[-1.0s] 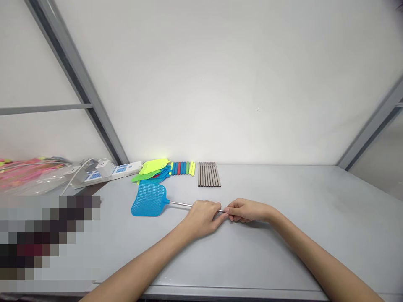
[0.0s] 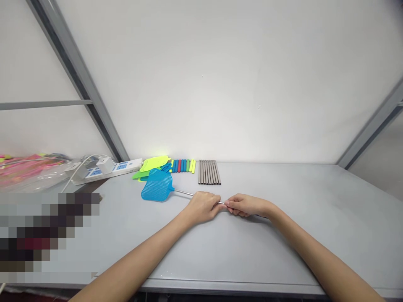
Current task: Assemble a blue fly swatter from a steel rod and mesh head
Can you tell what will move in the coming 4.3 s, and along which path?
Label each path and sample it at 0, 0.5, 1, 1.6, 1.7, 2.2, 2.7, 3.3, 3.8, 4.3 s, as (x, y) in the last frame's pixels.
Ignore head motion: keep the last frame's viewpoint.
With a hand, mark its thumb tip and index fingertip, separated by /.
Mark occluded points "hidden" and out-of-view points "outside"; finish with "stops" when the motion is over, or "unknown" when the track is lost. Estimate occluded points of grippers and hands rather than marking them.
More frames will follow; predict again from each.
blue fly swatter with steel rod: (191, 195) (193, 192) (192, 188) (190, 188) (190, 187) (189, 188) (188, 188) (185, 193) (186, 198) (188, 194)
left hand: (225, 206)/(215, 207) (226, 204)/(216, 204) (225, 201)/(214, 201) (222, 200)/(211, 201) (222, 200)/(211, 200) (220, 199)/(210, 200) (218, 199)/(208, 200) (220, 202)/(209, 205) (223, 205)/(216, 208) (216, 201)/(219, 205)
right hand: (225, 203)/(234, 213) (228, 201)/(237, 210) (229, 198)/(238, 208) (231, 199)/(239, 208) (231, 200)/(239, 208) (234, 199)/(242, 208) (234, 199)/(242, 208) (238, 204)/(247, 210) (239, 204)/(248, 211) (237, 202)/(246, 209)

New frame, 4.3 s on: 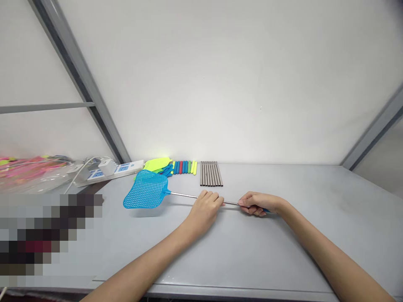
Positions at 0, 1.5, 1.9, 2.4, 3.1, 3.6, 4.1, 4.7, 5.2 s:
blue fly swatter with steel rod: (190, 196) (190, 197) (192, 202) (193, 202) (192, 203) (192, 204) stops
left hand: (218, 203)/(221, 207) (225, 205)/(218, 209) (224, 210)/(226, 213) (223, 209)/(226, 212) (226, 209)/(222, 214) stops
right hand: (240, 205)/(249, 211) (234, 206)/(247, 214) (233, 206)/(238, 219) (233, 207)/(235, 218) (234, 208)/(239, 219) stops

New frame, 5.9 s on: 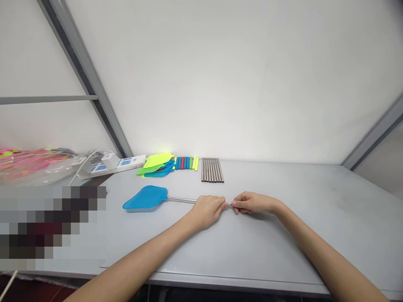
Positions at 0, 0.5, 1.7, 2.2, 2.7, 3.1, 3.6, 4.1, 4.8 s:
blue fly swatter with steel rod: (191, 200) (191, 200) (193, 184) (191, 185) (190, 185) (188, 185) (185, 185) (188, 188) (187, 191)
left hand: (227, 204)/(220, 210) (228, 204)/(220, 210) (222, 192)/(216, 197) (220, 192)/(214, 197) (220, 192)/(214, 198) (217, 192)/(211, 198) (214, 192)/(210, 197) (218, 193)/(211, 199) (221, 196)/(211, 200)
right hand: (233, 204)/(239, 216) (233, 204)/(239, 216) (233, 194)/(240, 203) (234, 195)/(241, 203) (235, 196)/(242, 205) (235, 196)/(241, 205) (236, 196)/(242, 205) (236, 197)/(243, 206) (237, 198)/(244, 208)

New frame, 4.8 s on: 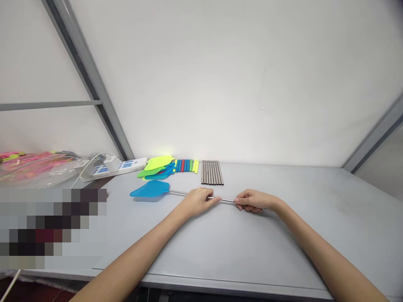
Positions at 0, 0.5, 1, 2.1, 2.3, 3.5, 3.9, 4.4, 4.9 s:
blue fly swatter with steel rod: (187, 194) (187, 195) (193, 198) (193, 200) (194, 198) (189, 191) stops
left hand: (220, 198)/(210, 203) (220, 199)/(211, 204) (223, 208)/(227, 212) (232, 208)/(224, 210) (231, 208)/(223, 209) (224, 202)/(216, 204) (224, 201)/(215, 201) (212, 184)/(209, 188) (209, 181)/(214, 187)

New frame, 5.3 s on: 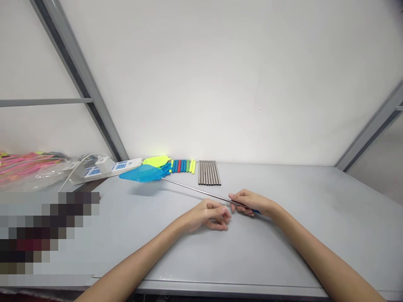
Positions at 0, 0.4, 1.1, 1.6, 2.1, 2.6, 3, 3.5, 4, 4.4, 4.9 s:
blue fly swatter with steel rod: (191, 188) (181, 190) (181, 198) (181, 195) (183, 192) (182, 192) (182, 192) (182, 191) (182, 191) (183, 193) (198, 185)
left hand: (226, 206)/(230, 216) (224, 199)/(232, 215) (222, 203)/(224, 220) (223, 203)/(225, 219) (219, 199)/(213, 212) (217, 197)/(208, 207) (216, 196)/(208, 206) (215, 196)/(205, 205) (214, 195)/(205, 204) (215, 194)/(207, 208) (219, 195)/(217, 214)
right hand: (231, 195)/(234, 211) (229, 201)/(235, 215) (226, 209)/(233, 219) (226, 206)/(236, 218) (226, 204)/(235, 213) (229, 203)/(237, 212) (231, 203)/(238, 212) (232, 202)/(237, 212) (233, 202)/(239, 212) (233, 204)/(233, 214) (235, 200)/(233, 209)

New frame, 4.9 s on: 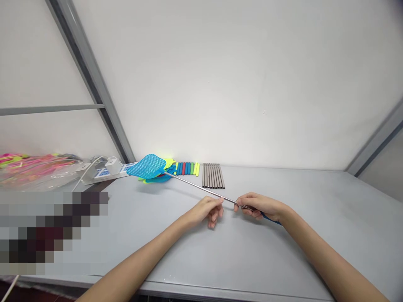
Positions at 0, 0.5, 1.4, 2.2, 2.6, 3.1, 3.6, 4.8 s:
blue fly swatter with steel rod: (201, 188) (196, 195) (190, 192) (189, 196) (189, 196) (189, 197) (195, 192) (189, 200)
left hand: (222, 198)/(221, 218) (230, 210)/(233, 210) (221, 205)/(219, 209) (229, 209)/(221, 212) (231, 212)/(223, 214) (220, 215)/(228, 217) (223, 222)/(241, 200) (233, 217)/(235, 209)
right hand: (238, 204)/(237, 213) (234, 208)/(238, 218) (233, 206)/(240, 215) (235, 209)/(240, 219) (233, 212)/(240, 219) (234, 211)/(237, 221) (236, 209)/(240, 215) (230, 211)/(241, 218)

